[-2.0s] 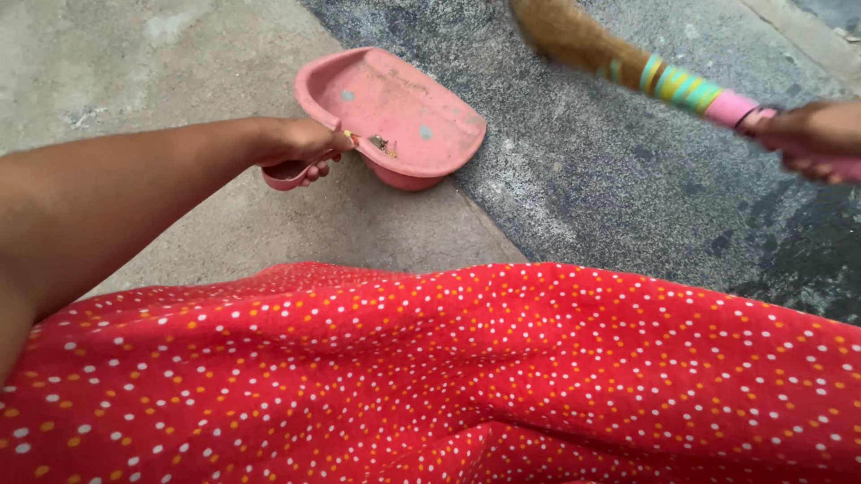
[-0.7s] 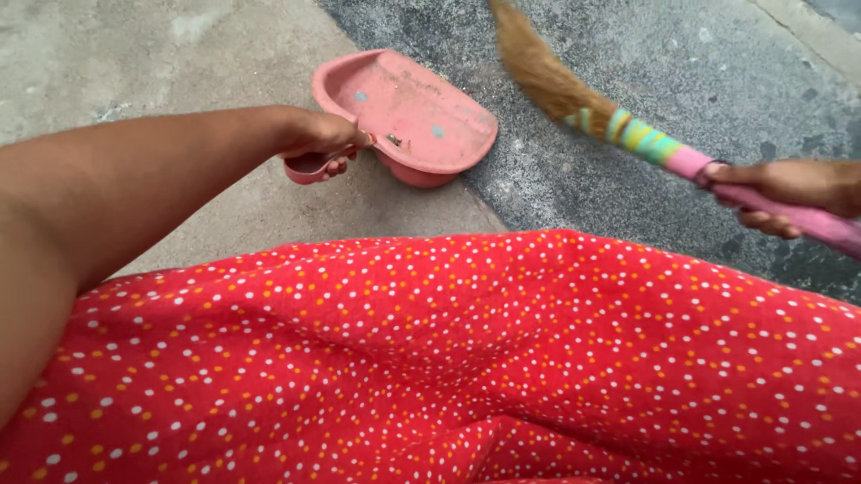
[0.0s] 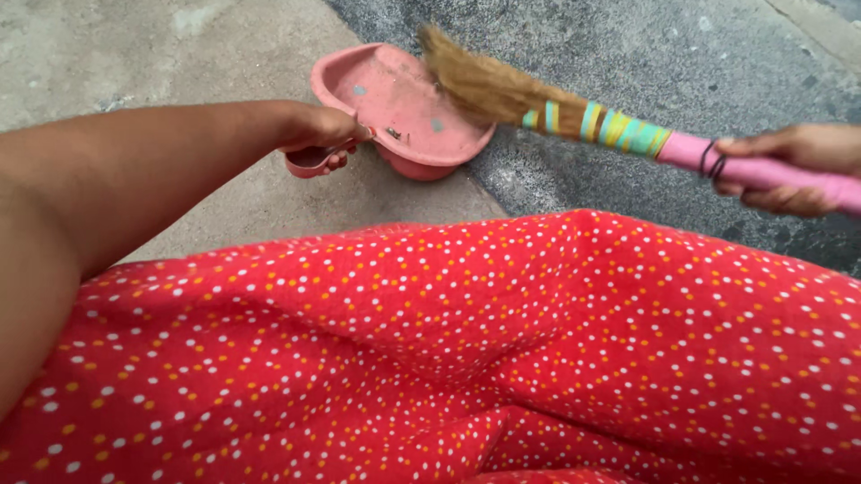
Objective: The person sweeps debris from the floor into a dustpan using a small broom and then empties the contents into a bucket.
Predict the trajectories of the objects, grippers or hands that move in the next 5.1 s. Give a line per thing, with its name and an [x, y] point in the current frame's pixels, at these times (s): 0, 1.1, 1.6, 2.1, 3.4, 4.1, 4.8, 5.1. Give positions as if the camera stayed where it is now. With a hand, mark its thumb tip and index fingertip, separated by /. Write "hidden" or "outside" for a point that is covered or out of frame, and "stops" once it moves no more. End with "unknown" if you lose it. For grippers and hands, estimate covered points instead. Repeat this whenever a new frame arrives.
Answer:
pink plastic dustpan: [398, 110] [429, 82] [388, 90] [385, 93] [347, 98] outside outside outside
grass broom with pink handle: [630, 134] [741, 2] [642, 85] [610, 108] [576, 109] [497, 122] outside [578, 198]
left hand: [368, 134]/[348, 149] [396, 106]/[369, 123] [357, 116]/[340, 137] [353, 120]/[334, 138] [306, 126]/[284, 143] outside outside outside
right hand: [723, 139]/[738, 189] [773, 57]/[811, 104] [735, 94]/[778, 127] [704, 116]/[732, 147] [672, 122]/[704, 149] [571, 160]/[577, 146] [743, 9]/[785, 64] [665, 206]/[665, 198]

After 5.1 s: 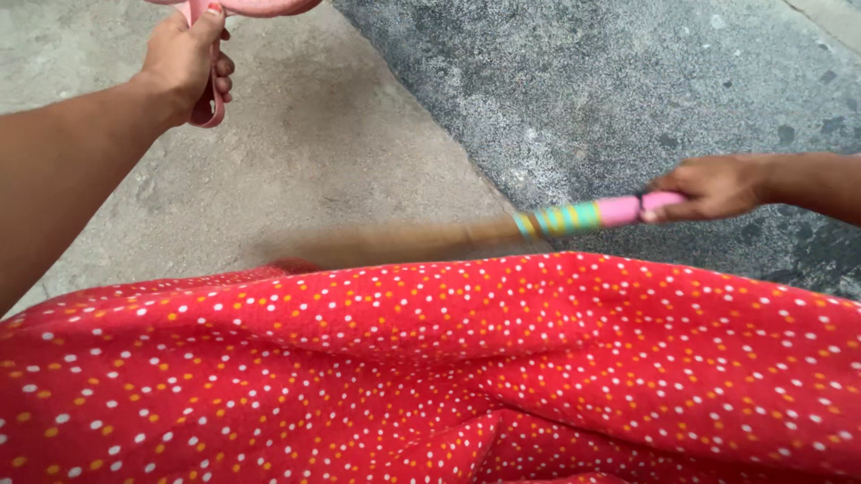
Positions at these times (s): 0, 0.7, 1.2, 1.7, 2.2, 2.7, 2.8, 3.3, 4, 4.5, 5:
pink plastic dustpan: [235, 7] outside outside [365, 3] [430, 75] [422, 77] [410, 77] [385, 82] [467, 34] [428, 69] [392, 110]
grass broom with pink handle: [565, 218] [604, 35] outside outside outside outside outside [665, 45] outside [711, 19] [617, 103]
left hand: [215, 6]/[221, 34] [272, 23]/[272, 50] outside/[307, 3] [348, 46]/[339, 71] [392, 98]/[377, 115] [392, 96]/[372, 110] [379, 96]/[361, 116] [361, 102]/[338, 118] [422, 68]/[400, 86] [399, 90]/[371, 105] [369, 128]/[350, 142]
right hand: [650, 223]/[649, 215] [678, 91]/[696, 71] [596, 17]/[619, 20] [697, 42]/[728, 70] [827, 8]/outside [820, 26]/[828, 45] [835, 30]/[834, 45] [785, 62]/[772, 88] outside [856, 35]/[846, 58] [755, 96]/[772, 122]

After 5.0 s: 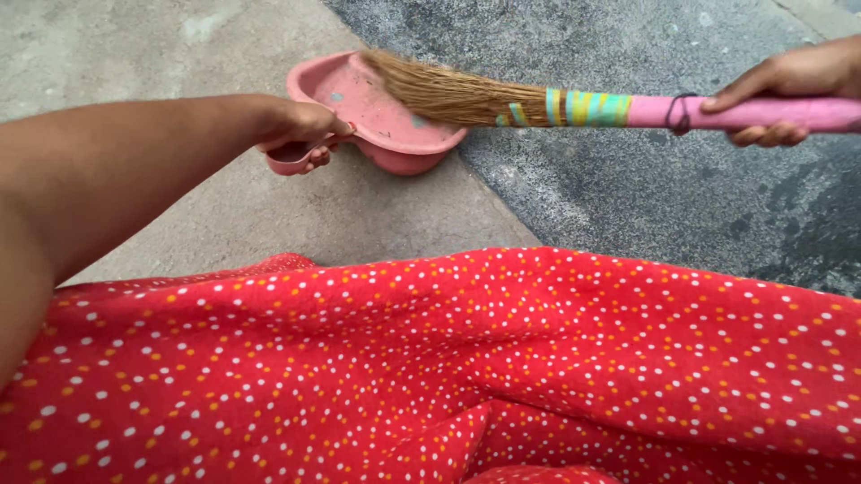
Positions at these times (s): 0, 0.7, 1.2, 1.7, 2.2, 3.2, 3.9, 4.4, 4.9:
pink plastic dustpan: [374, 114] [416, 73] [380, 100] [362, 123] [351, 149] [378, 124] [518, 17] hidden hidden
grass broom with pink handle: [593, 109] outside [704, 20] [611, 61] [589, 141] outside outside outside hidden
left hand: [351, 132]/[332, 146] [382, 94]/[364, 110] [350, 120]/[328, 131] [328, 141]/[306, 156] [317, 169]/[293, 185] [326, 170]/[319, 180] [437, 68]/[429, 57] unknown
right hand: [722, 103]/[738, 127] [722, 30]/[746, 50] [814, 43]/[800, 64] [741, 71]/[716, 104] [703, 126]/[707, 159] [769, 77]/[773, 37] outside unknown

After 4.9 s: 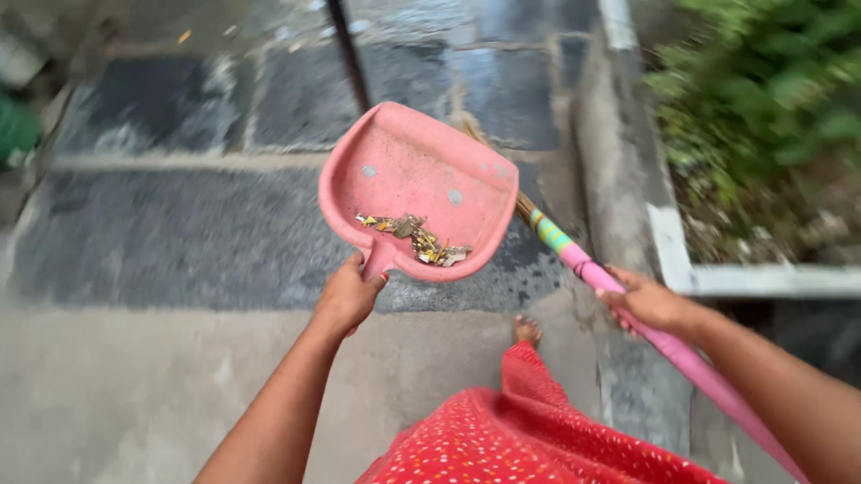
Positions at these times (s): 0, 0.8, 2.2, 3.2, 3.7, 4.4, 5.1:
pink plastic dustpan: [418, 192] outside outside outside outside outside outside
grass broom with pink handle: [558, 241] outside outside outside outside outside outside
left hand: [382, 278]/[359, 257] [728, 439]/[708, 404] outside outside outside/[842, 368] outside/[847, 379] [810, 333]/[786, 331]
right hand: [597, 295]/[592, 278] outside outside outside outside outside outside

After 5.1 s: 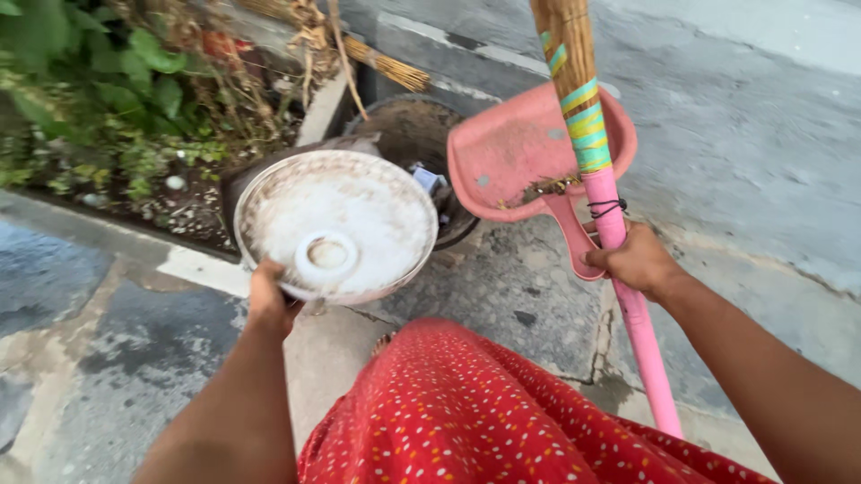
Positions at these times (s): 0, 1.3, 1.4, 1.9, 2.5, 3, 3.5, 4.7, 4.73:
pink plastic dustpan: [533, 155] [490, 191] [476, 193] [507, 179] [514, 155] [574, 167] [471, 167] outside outside
grass broom with pink handle: [589, 140] [488, 118] [501, 110] [561, 83] [545, 76] [697, 110] [587, 93] outside outside
round white bucket lid: [336, 225] [296, 261] [297, 259] [322, 213] [341, 178] [411, 164] [402, 162] stops
left hand: [277, 263]/[288, 259] [234, 297]/[251, 295] [233, 293]/[251, 291] [256, 243]/[274, 244] [273, 191]/[288, 197] [355, 192]/[359, 194] [392, 191]/[391, 201] outside outside
right hand: [585, 259]/[585, 233] [531, 225]/[538, 220] [530, 228]/[537, 222] [567, 223]/[576, 215] [574, 209]/[586, 187] [626, 246]/[653, 237] [545, 233]/[564, 225] outside outside

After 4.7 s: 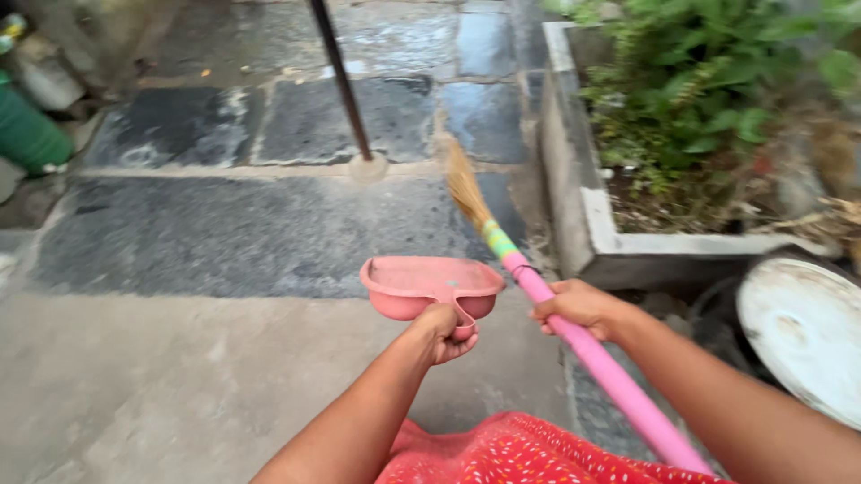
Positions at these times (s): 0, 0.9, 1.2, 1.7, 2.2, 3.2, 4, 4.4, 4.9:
pink plastic dustpan: [432, 285] [208, 266] [183, 241] [148, 148] [111, 104] [58, 29] [37, 15] [8, 18] outside
grass broom with pink handle: [499, 242] [280, 203] [265, 241] [263, 133] [215, 145] [249, 50] [187, 32] [96, 21] [138, 31]
left hand: [468, 322]/[473, 316] [237, 297]/[241, 292] [214, 265]/[217, 262] [176, 176]/[181, 175] [141, 128]/[145, 126] [92, 55]/[96, 54] [75, 42]/[77, 41] [33, 49]/[38, 49] outside
right hand: [529, 312]/[532, 307] [342, 269]/[350, 273] [319, 255]/[327, 256] [319, 146]/[331, 148] [296, 123]/[303, 125] [292, 54]/[305, 55] [228, 35]/[237, 41] [160, 32]/[171, 37] [169, 43]/[181, 47]

